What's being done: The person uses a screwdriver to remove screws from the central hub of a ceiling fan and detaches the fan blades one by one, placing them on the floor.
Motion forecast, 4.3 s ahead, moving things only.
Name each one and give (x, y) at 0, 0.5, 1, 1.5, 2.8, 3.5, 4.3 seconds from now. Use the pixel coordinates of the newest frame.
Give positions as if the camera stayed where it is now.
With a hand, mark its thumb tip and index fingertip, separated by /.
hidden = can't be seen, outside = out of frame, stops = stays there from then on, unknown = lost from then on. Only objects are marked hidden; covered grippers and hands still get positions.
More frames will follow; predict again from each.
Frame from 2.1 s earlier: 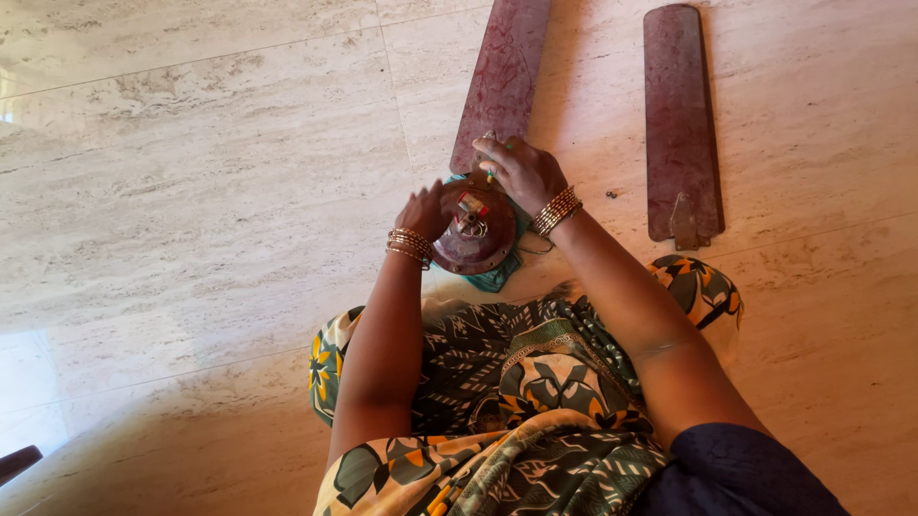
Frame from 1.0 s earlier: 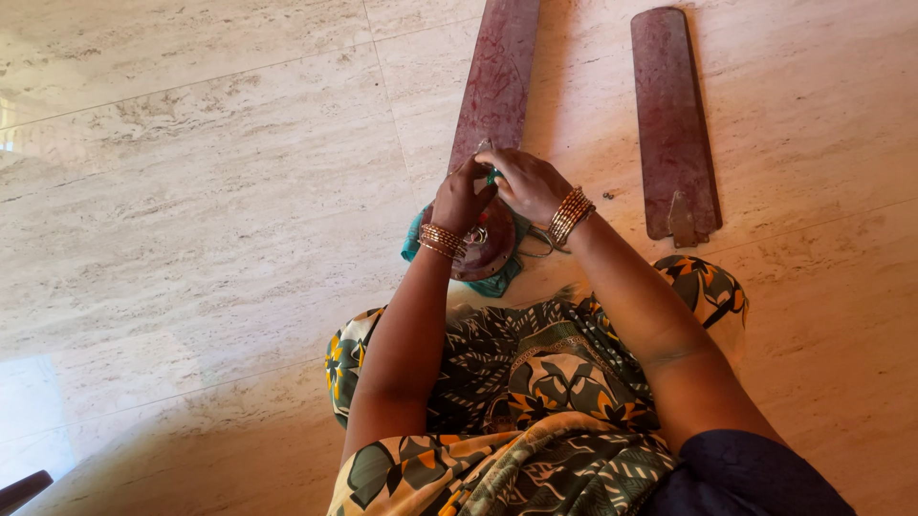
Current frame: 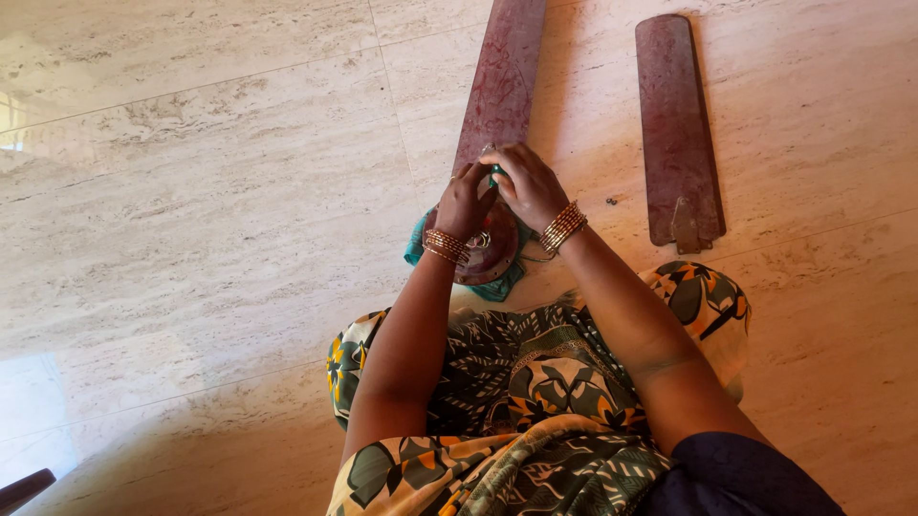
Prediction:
right hand: (494, 175)/(489, 156) (490, 182)/(482, 157) (491, 175)/(489, 147) (505, 173)/(492, 150) (505, 168)/(501, 142) (504, 168)/(500, 144) (495, 173)/(495, 148)

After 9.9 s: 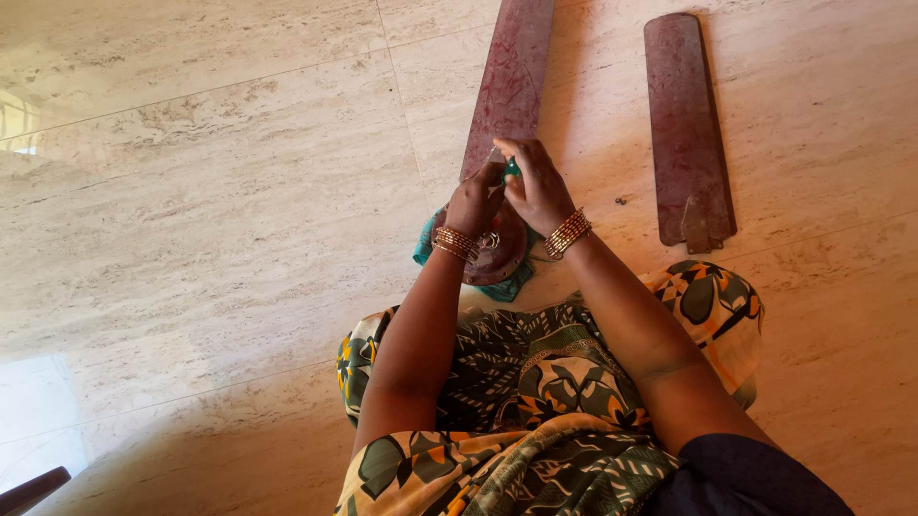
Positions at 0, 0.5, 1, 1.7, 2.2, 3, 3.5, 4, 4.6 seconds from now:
green-handled screwdriver: (512, 171) (509, 172) (458, 148) (473, 162) (484, 158) (493, 168) stops
left hand: (504, 188)/(503, 167) (506, 190)/(500, 167) (472, 156)/(468, 146) (481, 175)/(479, 158) (484, 177)/(481, 158) (492, 182)/(489, 170) stops
right hand: (510, 176)/(500, 137) (502, 174)/(501, 131) (502, 189)/(507, 184) (488, 177)/(485, 146) (478, 170)/(485, 149) (477, 179)/(487, 155) (477, 172)/(506, 156) (482, 176)/(497, 157) (483, 174)/(484, 141)

